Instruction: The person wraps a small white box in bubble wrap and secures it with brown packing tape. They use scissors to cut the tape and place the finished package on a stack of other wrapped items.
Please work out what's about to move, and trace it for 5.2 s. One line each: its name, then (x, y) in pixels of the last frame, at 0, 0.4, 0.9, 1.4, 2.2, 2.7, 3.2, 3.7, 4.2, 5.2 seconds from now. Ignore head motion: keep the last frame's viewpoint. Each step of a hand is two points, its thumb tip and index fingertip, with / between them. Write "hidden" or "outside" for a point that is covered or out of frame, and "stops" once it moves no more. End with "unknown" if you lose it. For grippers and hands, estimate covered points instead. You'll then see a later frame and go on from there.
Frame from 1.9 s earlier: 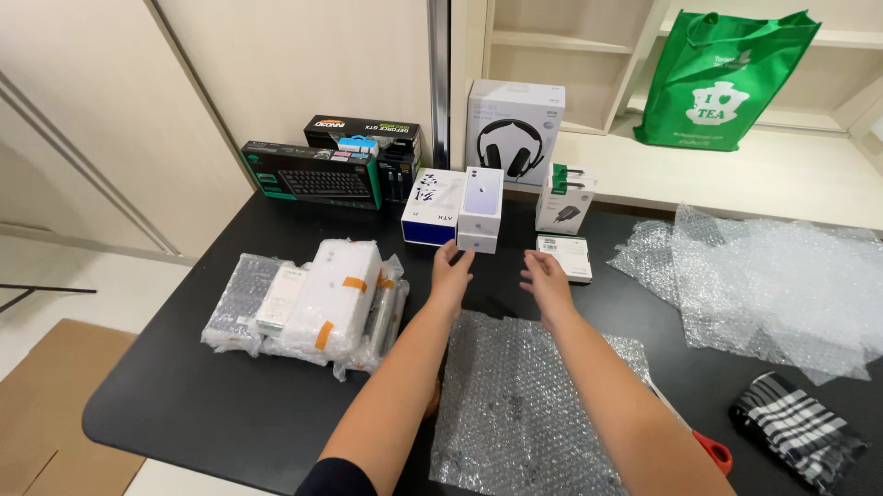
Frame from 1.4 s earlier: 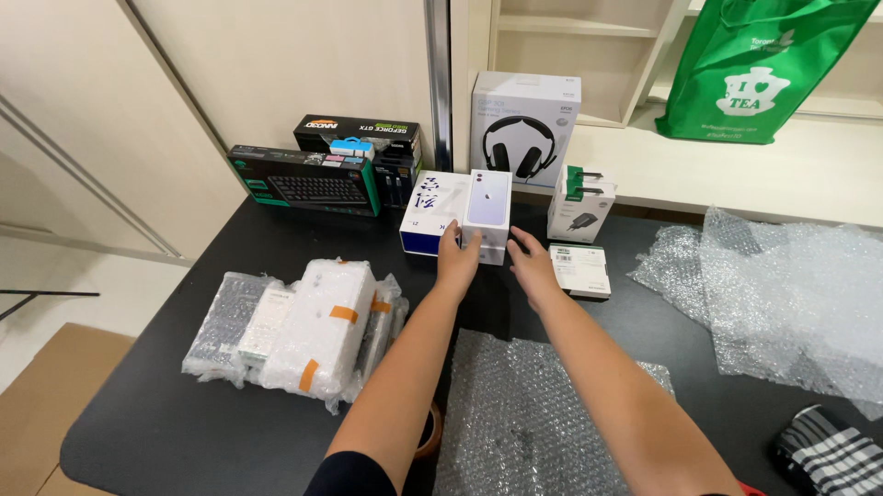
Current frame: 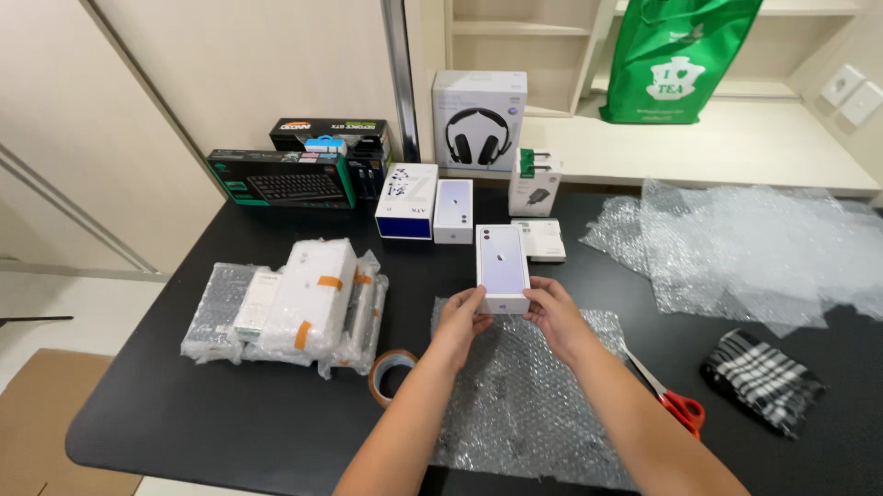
white iPhone box: (502, 266) (527, 365) stops
bubble wrap sheet: (524, 393) (524, 393) (524, 393) (524, 393) (524, 393) (524, 393) (520, 386) (524, 388) (502, 383) (493, 380)
left hand: (484, 283)/(476, 293) (505, 392)/(497, 385) (511, 396)/(506, 391) (511, 399)/(503, 411) (515, 421)/(498, 379) (517, 428)/(519, 406) (516, 430)/(518, 407) (517, 436)/(516, 410) (517, 436)/(514, 411) (504, 426)/(508, 411)
right hand: (522, 291)/(527, 280) (549, 403)/(550, 389) (554, 405)/(552, 385) (552, 405)/(551, 384) (544, 424)/(557, 390) (606, 422)/(611, 407) (610, 426)/(619, 411) (618, 421)/(636, 398) (565, 421)/(567, 390) (515, 451)/(512, 435)

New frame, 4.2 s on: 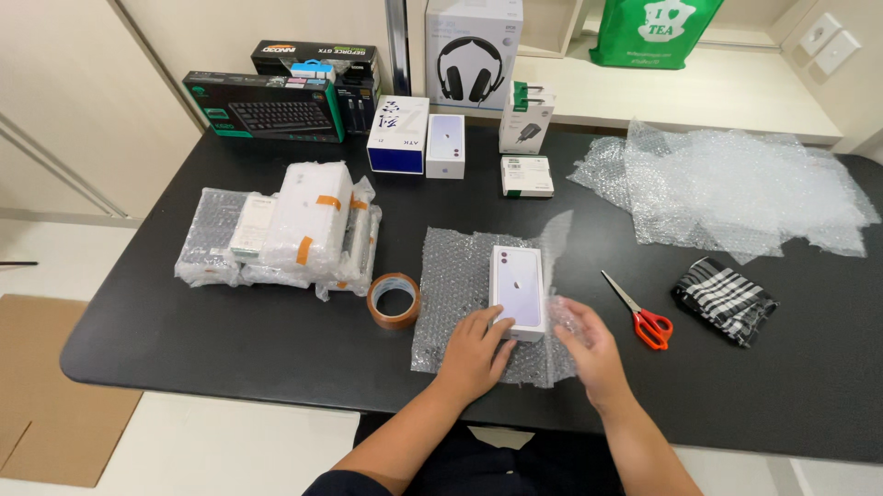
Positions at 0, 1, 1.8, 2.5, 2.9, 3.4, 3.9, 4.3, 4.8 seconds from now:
bubble wrap sheet: (497, 303) (488, 302) (490, 303) (491, 303) (491, 303) (496, 301) (518, 300) stops
left hand: (512, 343)/(511, 321) (499, 336)/(504, 323) (461, 312)/(445, 294) (454, 321)/(444, 290) (464, 320)/(449, 295) (468, 301)/(439, 257) (494, 288)/(491, 265) (506, 310)/(516, 269) (510, 241)/(516, 225)
right hand: (557, 328)/(559, 303) (510, 357)/(508, 343) (535, 331)/(530, 320) (531, 330)/(524, 315) (526, 328)/(520, 316) (524, 331)/(516, 313) (526, 335)/(519, 321) (549, 301)/(549, 296) (529, 314)/(525, 304)

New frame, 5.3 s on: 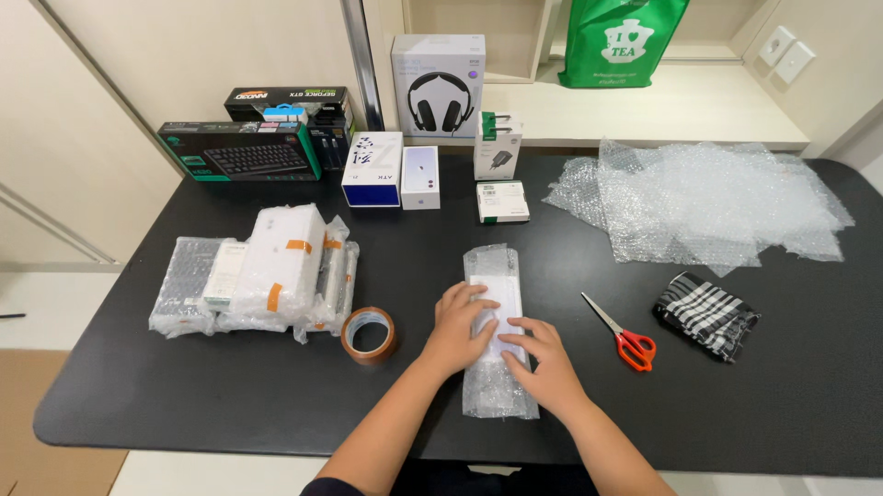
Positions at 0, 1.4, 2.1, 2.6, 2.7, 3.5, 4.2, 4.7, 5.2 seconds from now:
brown packing tape roll: (368, 335) (461, 377) (467, 381) (475, 392) (485, 403) (497, 426) (499, 420) (473, 404) (450, 385)
left hand: (495, 323)/(499, 309) (467, 419)/(461, 408) (468, 425)/(460, 413) (487, 438)/(460, 399) (501, 451)/(491, 411) (519, 467)/(523, 402) (519, 464)/(510, 377) (496, 447)/(483, 360) (471, 423)/(453, 341)
right hand: (505, 354)/(496, 341) (493, 368)/(480, 338) (515, 373)/(513, 386) (521, 366)/(520, 376) (516, 375)/(514, 380) (519, 396)/(514, 392) (527, 417)/(523, 436) (603, 345)/(602, 347) (634, 354)/(635, 340)

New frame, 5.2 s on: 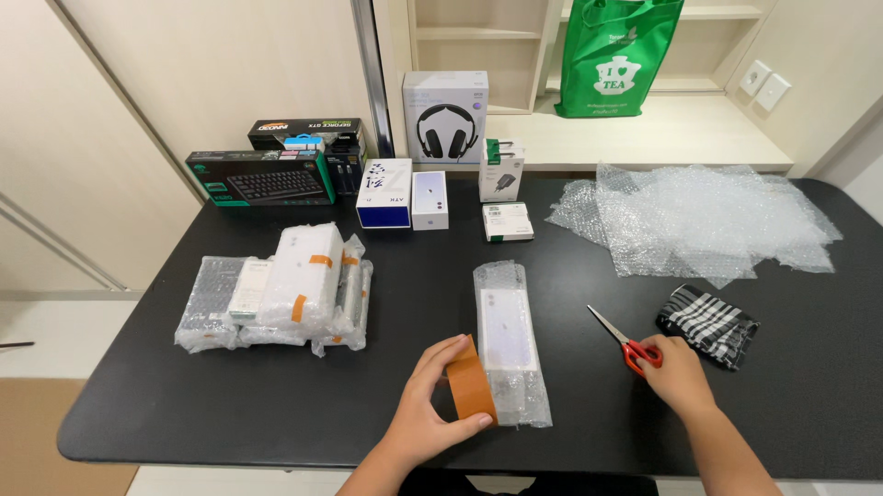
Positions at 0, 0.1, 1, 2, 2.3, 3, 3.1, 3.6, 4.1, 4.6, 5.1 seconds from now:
brown packing tape roll: (468, 382) (468, 378) (501, 394) (525, 441) (525, 444) (524, 443) (523, 440) (495, 415) (418, 375) (406, 370) (395, 366)
red-handled scissors: (628, 346) (629, 345) (599, 393) (608, 399) (605, 400) (600, 399) (599, 399) (589, 373) (613, 368) (604, 360) (602, 361)
left hand: (489, 417)/(469, 341) (488, 413)/(468, 337) (518, 440)/(514, 351) outside/(545, 388) outside/(546, 393) outside/(545, 391) (535, 495)/(545, 388) (517, 463)/(507, 351) (439, 395)/(425, 321) (454, 374)/(432, 307) (441, 372)/(465, 314)
right hand: (640, 361)/(640, 348) (640, 365)/(641, 351) (602, 432)/(588, 397) (617, 436)/(595, 400) (617, 437)/(596, 406) (614, 417)/(592, 414) (612, 416)/(594, 417) (594, 401)/(582, 385) (604, 382)/(620, 380) (607, 375)/(619, 372) (600, 350)/(597, 348)

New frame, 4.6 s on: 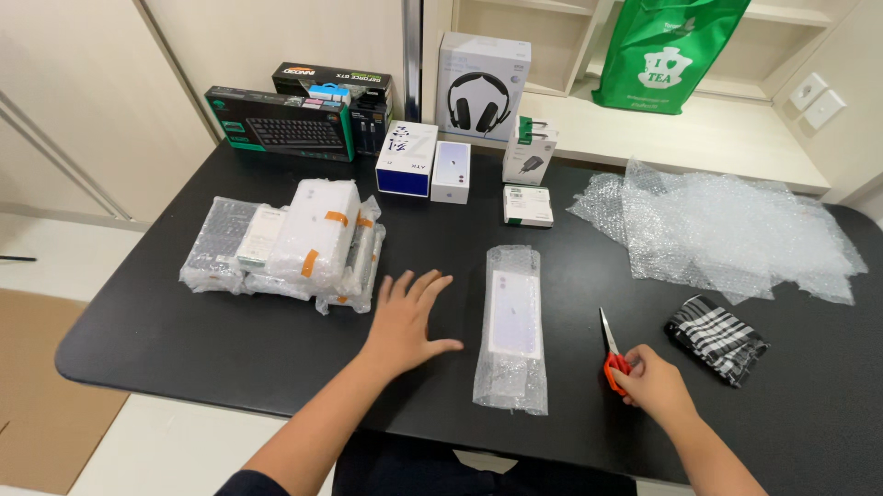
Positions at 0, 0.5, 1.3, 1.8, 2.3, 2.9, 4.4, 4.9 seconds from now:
small strip of brown tape: hidden (517, 328) (572, 316) (556, 297) (556, 300) (529, 311) (532, 314) (535, 315)
left hand: (461, 348)/(448, 278) (457, 343)/(484, 289) (506, 326)/(510, 291) (509, 329)/(507, 301) (516, 337)/(511, 307) (516, 335)/(514, 305) (515, 328)/(522, 314) (515, 322)/(526, 316)
right hand: (611, 371)/(623, 369) (611, 345)/(608, 343) (578, 323)/(583, 328) (567, 302)/(565, 309) (567, 305)/(567, 309) (527, 310)/(537, 317) (538, 312)/(539, 320) (540, 318)/(542, 324)

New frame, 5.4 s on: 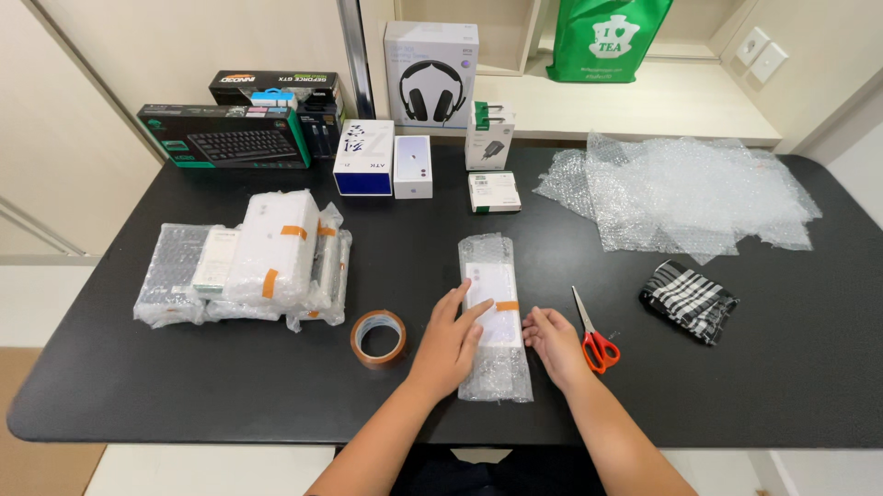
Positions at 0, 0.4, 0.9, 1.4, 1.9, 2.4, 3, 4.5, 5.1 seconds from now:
brown packing tape roll: (378, 338) (375, 332) (476, 318) (504, 350) (505, 356) (514, 387) (515, 395) (520, 400) (529, 397)
left hand: (477, 324)/(493, 302) (400, 349)/(393, 344) (473, 354)/(470, 349) (498, 392)/(494, 385) (501, 391)/(498, 380) (526, 423)/(518, 353) (534, 435)/(537, 383) (542, 442)/(544, 372) (545, 433)/(545, 351)
right hand: (533, 308)/(528, 316) (557, 327)/(541, 339) (537, 326)/(534, 310) (542, 342)/(540, 346) (549, 344)/(549, 355) (544, 349)/(541, 358) (541, 354)/(540, 362) (534, 364)/(532, 357) (574, 341)/(567, 360)

